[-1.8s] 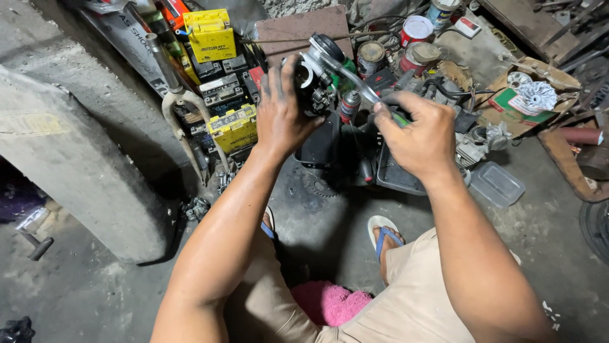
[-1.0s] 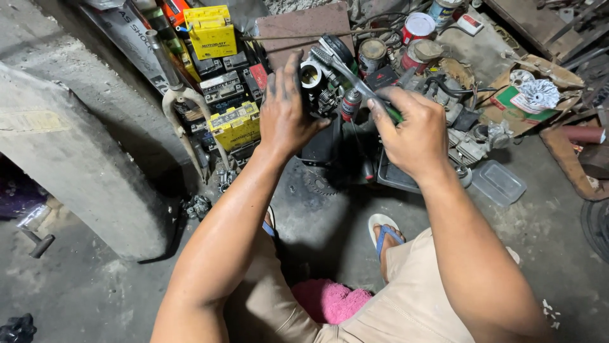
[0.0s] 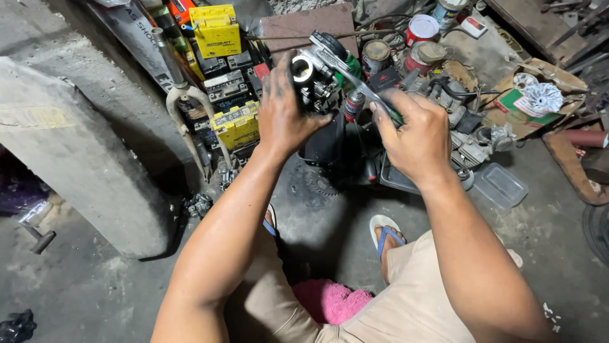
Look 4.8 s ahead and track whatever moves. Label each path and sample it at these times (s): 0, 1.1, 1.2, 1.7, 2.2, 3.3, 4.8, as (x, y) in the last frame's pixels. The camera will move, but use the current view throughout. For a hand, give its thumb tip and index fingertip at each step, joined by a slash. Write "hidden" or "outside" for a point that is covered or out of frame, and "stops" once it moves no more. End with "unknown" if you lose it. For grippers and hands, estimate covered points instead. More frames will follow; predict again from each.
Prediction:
silver carburetor with black cap: (316, 73) (300, 78) (299, 78) (302, 80) stops
left hand: (335, 118)/(286, 52) (320, 100)/(284, 84) (319, 100)/(283, 83) (325, 101)/(294, 86) stops

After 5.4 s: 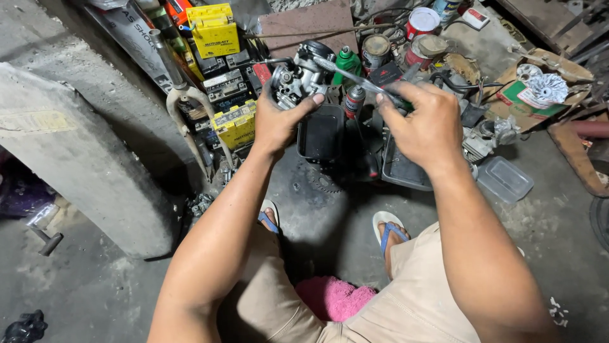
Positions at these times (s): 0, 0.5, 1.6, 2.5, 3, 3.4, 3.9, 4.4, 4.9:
toothbrush with green and gray handle: (366, 85) (366, 87) (346, 102) (351, 103) (345, 105) (351, 93) (339, 95) stops
left hand: (319, 99)/(288, 81) (314, 94)/(285, 79) (312, 96)/(279, 72) (314, 100)/(263, 68) (310, 100)/(268, 71) (312, 101)/(284, 72) (321, 102)/(294, 73) (329, 104)/(290, 71) (330, 104)/(271, 71)
right hand: (383, 98)/(385, 92) (383, 102)/(383, 94) (361, 116)/(362, 105) (369, 115)/(375, 103) (360, 120)/(364, 111) (366, 108)/(373, 102) (351, 116)/(354, 107) stops

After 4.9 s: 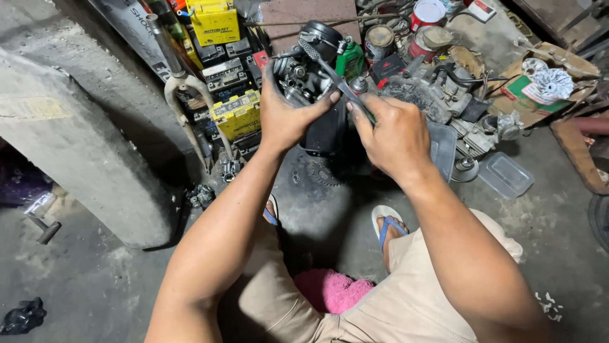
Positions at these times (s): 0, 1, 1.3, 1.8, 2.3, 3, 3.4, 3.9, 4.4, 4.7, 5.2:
silver carburetor with black cap: (308, 67) (321, 71) (327, 71) (329, 70) (328, 72) (318, 71) (328, 74) (329, 71) (320, 67) (322, 67) (301, 69)
toothbrush with green and gray handle: (342, 85) (366, 74) (366, 77) (374, 77) (372, 81) (366, 85) (371, 78) (376, 75) (372, 74) (374, 77) (385, 70)
left hand: (333, 95)/(272, 59) (340, 118)/(289, 49) (335, 121)/(297, 47) (333, 118)/(299, 45) (338, 121)/(297, 49) (330, 119)/(285, 48) (337, 122)/(300, 50) (336, 120)/(296, 46) (335, 115)/(286, 43) (336, 117)/(288, 45) (327, 98)/(267, 53)
right hand: (354, 108)/(359, 102) (377, 94)/(391, 103) (378, 95)/(387, 94) (389, 94)/(397, 91) (386, 100)/(396, 104) (380, 102)/(392, 106) (383, 97)/(395, 103) (387, 91)/(393, 88) (383, 91)/(387, 86) (385, 92)/(391, 86) (396, 85)/(400, 87)

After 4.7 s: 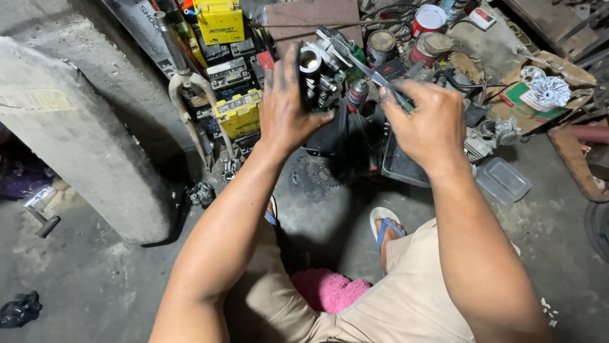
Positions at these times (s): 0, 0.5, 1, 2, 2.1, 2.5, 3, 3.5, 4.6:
silver carburetor with black cap: (324, 67) (303, 68) (322, 62) (334, 72) (342, 72) (350, 71) (344, 88) (349, 83) (306, 71)
toothbrush with green and gray handle: (374, 76) (385, 70) (366, 76) (374, 61) (371, 61) (367, 64) (377, 52) (406, 39) (354, 85)
left hand: (336, 116)/(291, 44) (328, 96)/(270, 51) (338, 113)/(289, 40) (350, 117)/(299, 49) (357, 121)/(308, 48) (357, 109)/(320, 51) (369, 120)/(338, 90) (370, 110)/(343, 83) (326, 110)/(278, 56)
right hand: (384, 91)/(390, 85) (395, 85)/(400, 86) (378, 90)/(378, 89) (359, 90)/(375, 95) (358, 88)/(376, 110) (362, 92)/(375, 113) (373, 90)/(374, 105) (395, 77)/(388, 90) (361, 98)/(368, 86)

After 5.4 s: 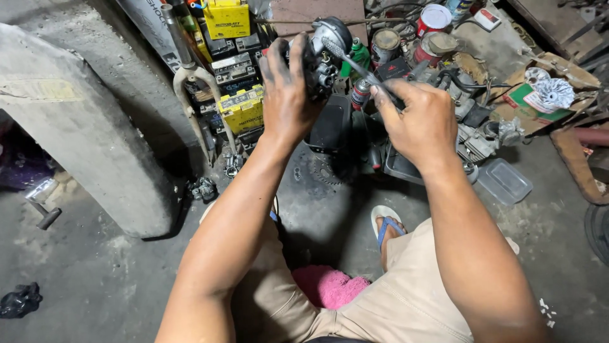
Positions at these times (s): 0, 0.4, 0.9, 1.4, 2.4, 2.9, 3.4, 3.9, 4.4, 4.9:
silver carburetor with black cap: (319, 59) (343, 70) (339, 64) (317, 59) (313, 64) (310, 62) (308, 60) (301, 59) (309, 63) (309, 62)
toothbrush with green and gray handle: (367, 76) (381, 72) (376, 74) (365, 80) (362, 80) (365, 83) (375, 75) (369, 79) (369, 76) (373, 73)
left hand: (321, 95)/(298, 36) (304, 103)/(336, 55) (293, 99)/(325, 49) (324, 97)/(288, 37) (336, 91)/(283, 48) (329, 82)/(281, 57) (322, 79)/(289, 60) (318, 76)/(278, 59) (323, 79)/(289, 63) (317, 75)/(284, 65)
right hand: (375, 90)/(383, 89) (386, 86)/(397, 90) (381, 87)/(391, 89) (375, 94)/(382, 93) (372, 92)/(377, 86) (375, 96)/(379, 96) (382, 86)/(391, 82) (378, 91)/(385, 86) (378, 87)/(385, 83) (380, 85)/(391, 83)

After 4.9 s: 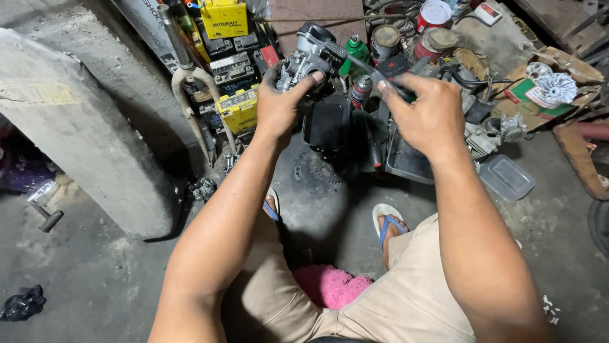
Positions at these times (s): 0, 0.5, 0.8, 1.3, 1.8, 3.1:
silver carburetor with black cap: (308, 62) (309, 59) (309, 61) (321, 65) (311, 58) (308, 55)
toothbrush with green and gray handle: (373, 72) (374, 74) (367, 77) (381, 59) (380, 72) (372, 72)
left hand: (316, 75)/(283, 65) (316, 73)/(282, 63) (317, 73)/(296, 63) (318, 72)/(310, 71) (310, 65)/(301, 70) (274, 55)/(306, 59)
right hand: (380, 84)/(391, 82) (383, 86)/(393, 82) (375, 89)/(383, 85) (392, 74)/(394, 81) (391, 83)/(398, 83) (379, 83)/(389, 79)

